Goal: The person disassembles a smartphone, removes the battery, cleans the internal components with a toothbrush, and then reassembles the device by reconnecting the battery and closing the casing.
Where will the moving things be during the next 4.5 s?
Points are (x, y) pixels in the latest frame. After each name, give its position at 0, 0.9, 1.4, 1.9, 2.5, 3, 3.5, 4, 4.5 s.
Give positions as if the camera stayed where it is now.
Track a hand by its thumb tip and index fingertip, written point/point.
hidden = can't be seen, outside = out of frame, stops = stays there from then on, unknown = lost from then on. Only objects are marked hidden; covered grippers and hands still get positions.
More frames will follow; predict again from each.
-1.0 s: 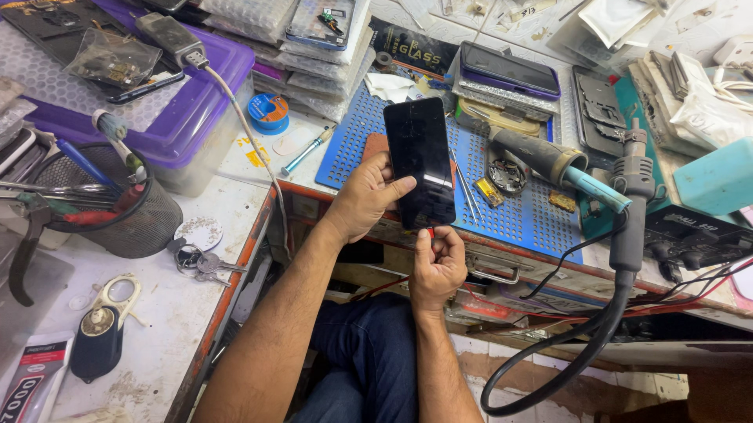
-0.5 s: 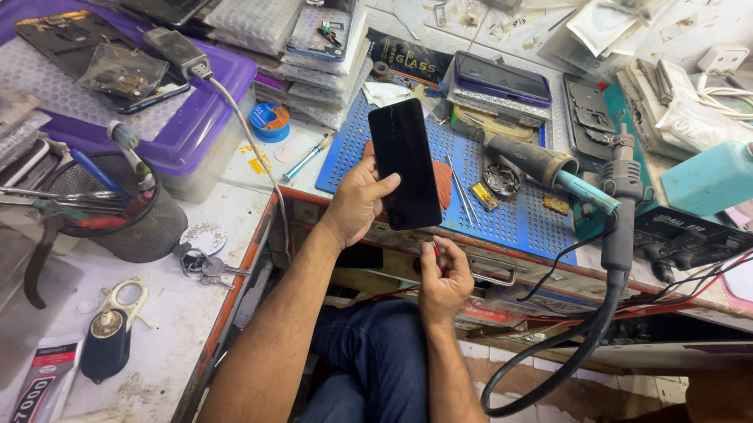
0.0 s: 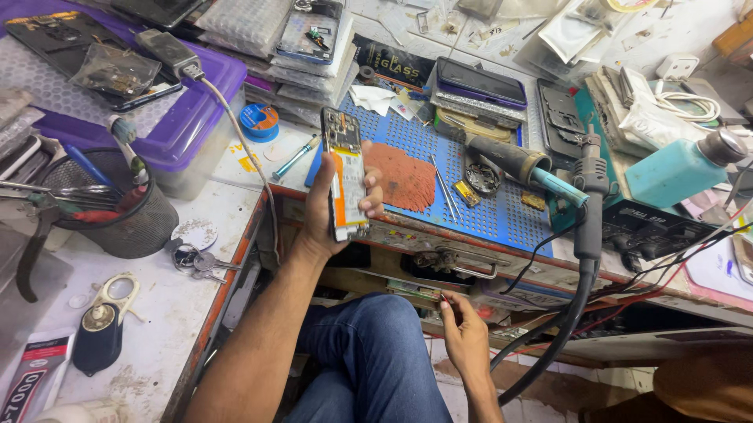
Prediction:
black smartphone with open back: (345, 174) (393, 272) (395, 283) (394, 287) (401, 292) (399, 294) (409, 258) (379, 291) (375, 309)
left hand: (322, 157)/(375, 146) (361, 253)/(420, 245) (371, 267)/(421, 257) (363, 268)/(422, 268) (378, 280)/(423, 275) (376, 283)/(422, 276) (385, 241)/(434, 238) (349, 256)/(404, 253) (352, 271)/(398, 271)
right hand: (444, 303)/(446, 292) (441, 292)/(445, 272) (411, 267)/(415, 250) (417, 278)/(433, 267) (414, 284)/(419, 264) (411, 282)/(413, 266) (423, 236)/(430, 230) (464, 128)/(459, 116) (457, 130)/(456, 124)

